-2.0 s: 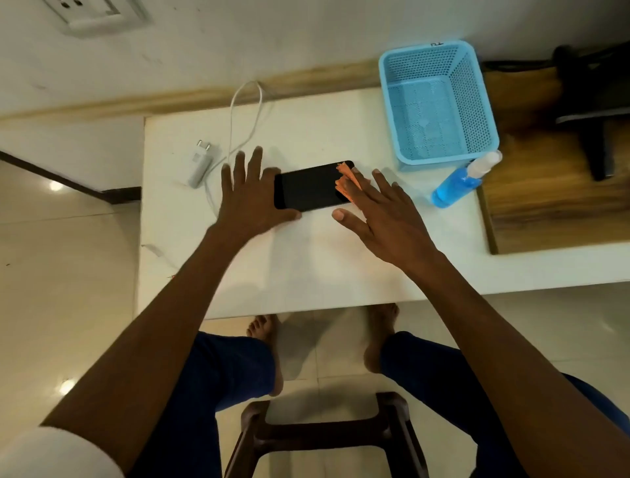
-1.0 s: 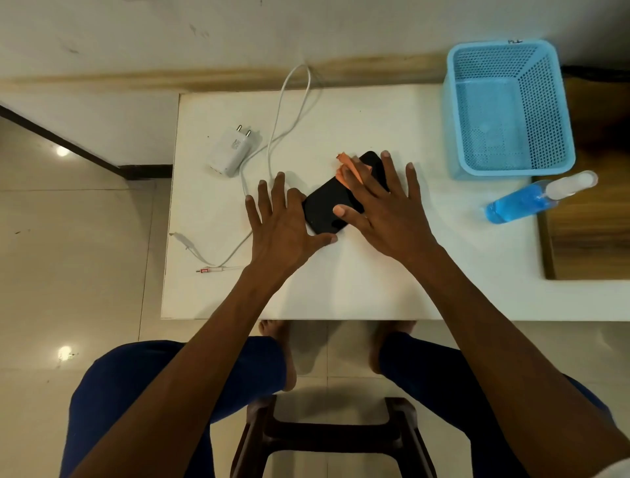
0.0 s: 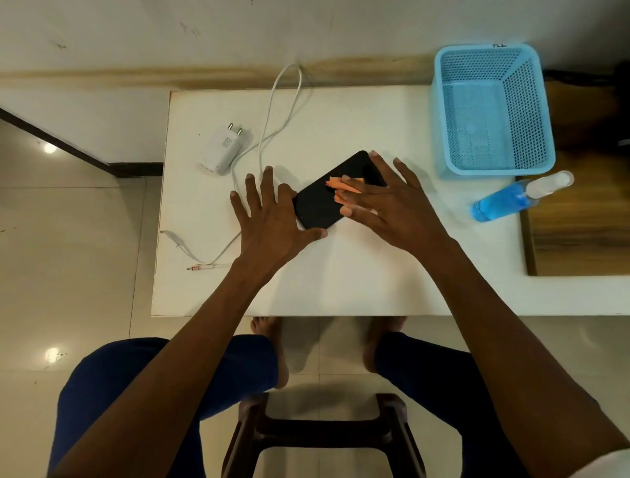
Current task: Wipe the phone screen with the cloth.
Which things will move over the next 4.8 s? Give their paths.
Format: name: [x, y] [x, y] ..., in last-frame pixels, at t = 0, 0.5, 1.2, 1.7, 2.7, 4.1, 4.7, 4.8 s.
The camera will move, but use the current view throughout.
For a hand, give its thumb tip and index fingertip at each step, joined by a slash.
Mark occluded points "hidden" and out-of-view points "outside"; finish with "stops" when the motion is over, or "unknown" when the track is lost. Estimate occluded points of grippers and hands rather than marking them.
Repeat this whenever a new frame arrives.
black smartphone: [330, 194] [333, 180] [332, 178] [334, 177] [326, 180] [367, 174] stops
orange cloth: [344, 187] [378, 155] [362, 166] [371, 160] [359, 147] [418, 138] [401, 149] [402, 146]
left hand: [324, 230]/[288, 192] [320, 217]/[284, 183] [318, 215]/[284, 179] [318, 215]/[286, 180] [317, 216]/[284, 181] [341, 153]/[348, 149] [386, 151]/[380, 156] [386, 147]/[383, 150]
right hand: [346, 202]/[337, 182] [368, 191]/[376, 156] [350, 209]/[362, 169] [360, 198]/[371, 160] [345, 184]/[360, 147] [418, 160]/[420, 119] [413, 149]/[413, 140] [416, 150]/[416, 139]

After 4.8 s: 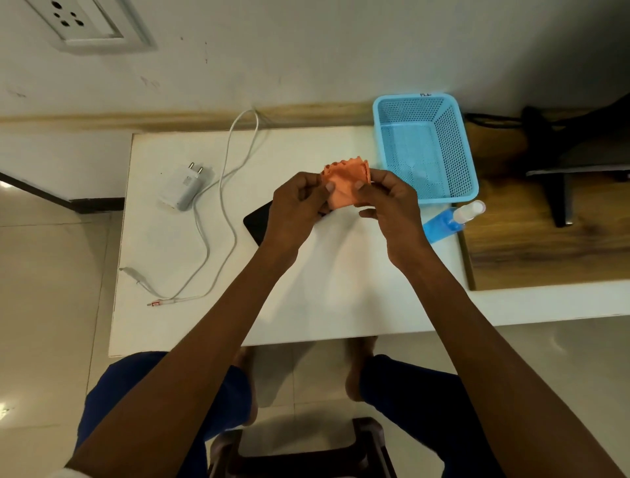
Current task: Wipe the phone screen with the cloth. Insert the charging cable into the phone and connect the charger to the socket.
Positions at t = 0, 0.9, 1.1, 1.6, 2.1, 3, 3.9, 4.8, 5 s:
black smartphone: [259, 222] [259, 222] [259, 222] [259, 222] [259, 222] [255, 205] [276, 218] stops
orange cloth: [345, 182] [423, 164] [408, 177] [411, 182] stops
white charging cable: [240, 167] [240, 167] [240, 167] [240, 167] [240, 167] [240, 167] [220, 174] [237, 175] [242, 182]
left hand: [331, 184]/[329, 187] [391, 195]/[379, 172] [390, 196]/[380, 174] [388, 196]/[383, 177] [292, 181]/[298, 175] [146, 250]/[146, 246] [95, 257]/[96, 257] [225, 222]/[227, 229] [240, 217]/[248, 213]
right hand: [358, 186]/[358, 176] [438, 164]/[440, 159] [427, 180]/[430, 178] [487, 145]/[476, 146] [334, 205]/[328, 189] [254, 228]/[284, 173] [135, 285]/[148, 275] [314, 204]/[313, 185] [319, 220]/[318, 211]

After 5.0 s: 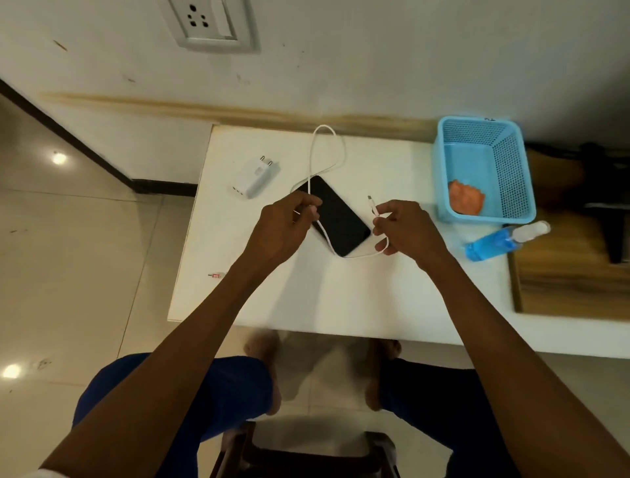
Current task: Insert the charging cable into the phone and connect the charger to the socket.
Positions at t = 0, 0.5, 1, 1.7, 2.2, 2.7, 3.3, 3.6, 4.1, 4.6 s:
black smartphone: [336, 217] [336, 217] [331, 215] [345, 214] [338, 195] [295, 192] [251, 178] [235, 180] [231, 178] [229, 176]
white charging cable: [310, 177] [337, 259] [283, 187] [282, 196] [342, 257] [321, 245] [302, 246] [288, 243] [280, 242] [281, 242]
left hand: [311, 207]/[317, 204] [306, 217]/[302, 197] [314, 199]/[305, 206] [307, 198]/[323, 206] [290, 167]/[329, 175] [239, 158]/[302, 148] [194, 158]/[259, 133] [175, 171]/[235, 137] [170, 166]/[229, 134] [169, 163]/[227, 130]
right hand: [377, 222]/[376, 214] [379, 232]/[379, 228] [366, 207]/[367, 215] [367, 207]/[362, 214] [367, 202]/[361, 195] [365, 181]/[363, 168] [337, 191]/[335, 187] [313, 195]/[314, 190] [292, 194]/[293, 184] [290, 194]/[295, 189]

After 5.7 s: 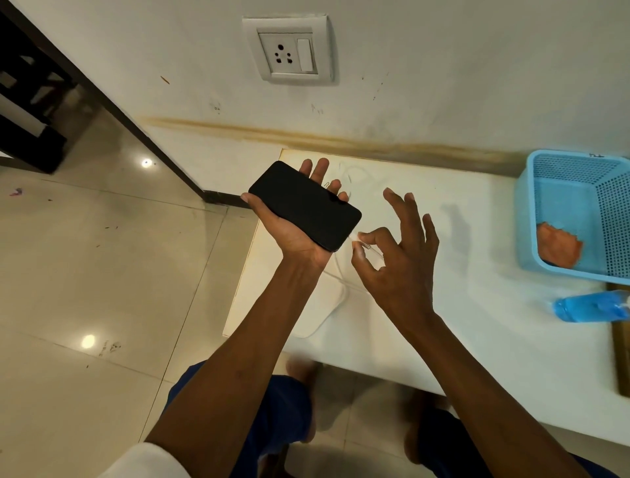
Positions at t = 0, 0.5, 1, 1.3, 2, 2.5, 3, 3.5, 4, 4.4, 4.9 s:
black smartphone: [305, 206] [301, 203] [305, 204] [305, 205] [343, 208] [393, 204] [413, 220] [415, 227] stops
white charging cable: [343, 281] [342, 281] [342, 282] [342, 283] [346, 289] [353, 293] [359, 304] [356, 306] [352, 312] stops
left hand: [258, 185]/[317, 165] [257, 181]/[317, 160] [258, 186]/[318, 162] [258, 186]/[318, 162] [297, 176]/[344, 171] [334, 184]/[370, 197] [367, 198]/[391, 228] [370, 200]/[388, 227] [374, 204]/[388, 231] [372, 204]/[389, 231] [311, 197]/[321, 210]
right hand: [358, 241]/[366, 241] [357, 237]/[363, 232] [356, 238]/[366, 236] [357, 238]/[366, 238] [391, 218]/[378, 212] [427, 224]/[422, 215] [438, 239]/[436, 232] [442, 243]/[436, 240] [453, 235]/[436, 245] [448, 232]/[440, 245] [373, 246]/[366, 245]

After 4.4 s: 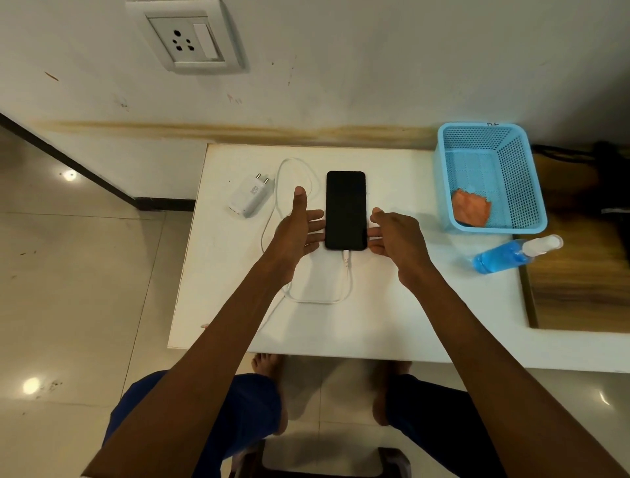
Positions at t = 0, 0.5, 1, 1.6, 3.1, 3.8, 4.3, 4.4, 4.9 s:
white charging cable: [294, 300] [294, 300] [294, 300] [266, 303] [296, 182] [270, 167] [286, 209] stops
white charger adapter: [249, 196] [249, 196] [249, 196] [249, 196] [239, 183] [201, 182] [188, 184] stops
left hand: [300, 191]/[323, 215] [237, 191]/[251, 203] [226, 280]/[212, 280] [217, 313]/[215, 306] [242, 181]/[234, 178] [198, 179]/[207, 181] [188, 182]/[196, 183] [188, 182]/[197, 183] [195, 182]/[204, 183]
right hand: [377, 208]/[371, 222] [307, 231]/[301, 231] [255, 263]/[249, 241] [299, 271]/[269, 262] [294, 219]/[287, 204] [231, 200]/[237, 199] [222, 198]/[228, 195] [222, 197]/[228, 196] [225, 197]/[232, 198]

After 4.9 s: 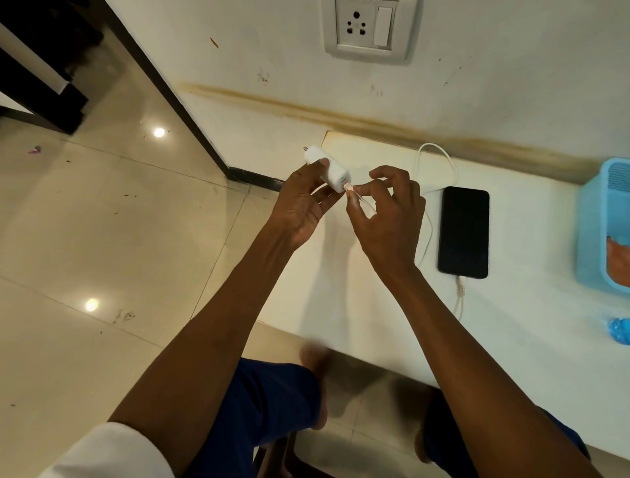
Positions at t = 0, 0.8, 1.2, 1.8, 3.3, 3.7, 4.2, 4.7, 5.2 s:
white charging cable: [430, 222] [422, 209] [388, 251] [391, 219] [374, 196] [396, 226] [396, 226] [383, 196] [366, 207]
white charger adapter: [329, 169] [336, 162] [349, 159] [348, 80] [347, 53] stops
left hand: [327, 169]/[330, 171] [340, 162]/[328, 163] [332, 161]/[333, 151] [296, 102]/[321, 94] [286, 78]/[310, 74] [333, 138]/[349, 144] [395, 214]/[392, 202] [377, 211]/[364, 188] [353, 201]/[354, 197]
right hand: [355, 191]/[359, 193] [349, 178]/[353, 167] [351, 175]/[355, 162] [347, 91]/[350, 102] [346, 52]/[355, 75] [423, 95]/[414, 99] [488, 239]/[490, 230] [454, 254]/[483, 226] [377, 230]/[393, 206]

